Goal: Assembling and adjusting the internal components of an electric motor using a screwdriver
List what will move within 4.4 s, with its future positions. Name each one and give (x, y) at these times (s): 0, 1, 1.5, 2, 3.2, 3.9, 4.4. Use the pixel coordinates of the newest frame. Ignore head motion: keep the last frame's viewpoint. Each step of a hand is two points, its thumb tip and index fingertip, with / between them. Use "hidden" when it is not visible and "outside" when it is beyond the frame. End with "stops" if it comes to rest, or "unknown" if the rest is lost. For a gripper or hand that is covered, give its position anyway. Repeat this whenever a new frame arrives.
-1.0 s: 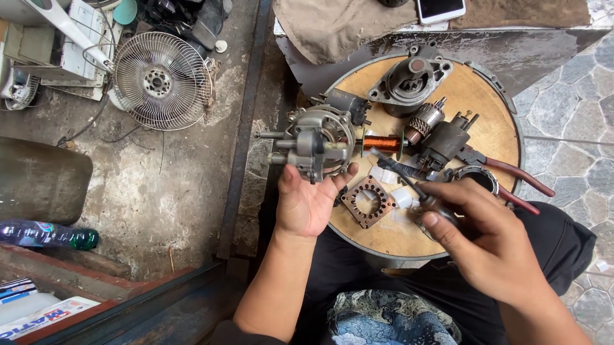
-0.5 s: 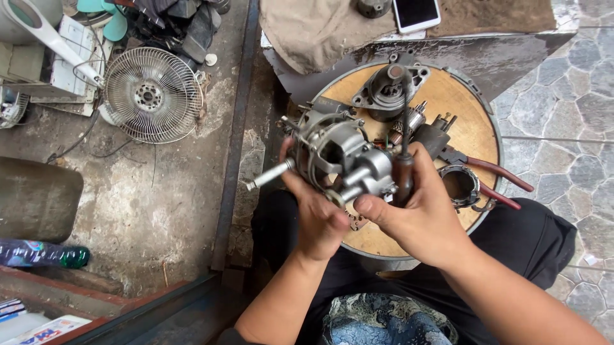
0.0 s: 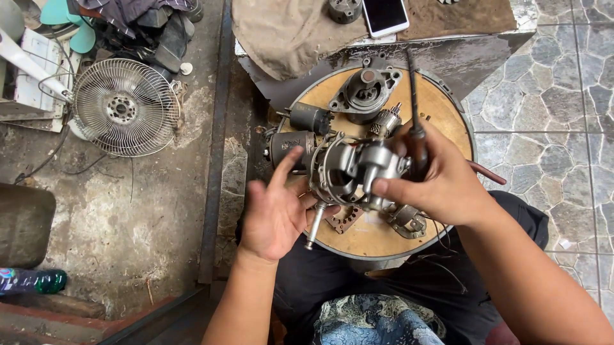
silver fan motor assembly with gearbox: (353, 172) (314, 184) (279, 170) (274, 172) (273, 183) stops
screwdriver with brown handle: (416, 127) (344, 188) (371, 195) (370, 202) (372, 211) (367, 212) (367, 214)
left hand: (255, 186)/(303, 149) (338, 230)/(292, 147) (288, 200)/(266, 156) (304, 212)/(232, 140) (326, 215)/(221, 172) (321, 214)/(222, 173) (318, 217)/(223, 170)
right hand: (377, 189)/(392, 153) (343, 242)/(341, 189) (380, 218)/(377, 185) (379, 219)/(381, 198) (383, 220)/(378, 217) (373, 227)/(371, 212) (368, 228)/(374, 206)

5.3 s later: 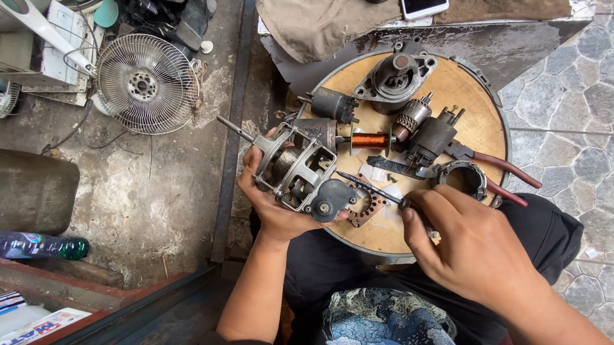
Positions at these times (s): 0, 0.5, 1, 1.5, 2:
right hand: (405, 214)/(421, 218) (401, 217)/(406, 198) (404, 216)/(408, 193) (406, 223)/(406, 197) (408, 228)/(413, 206)

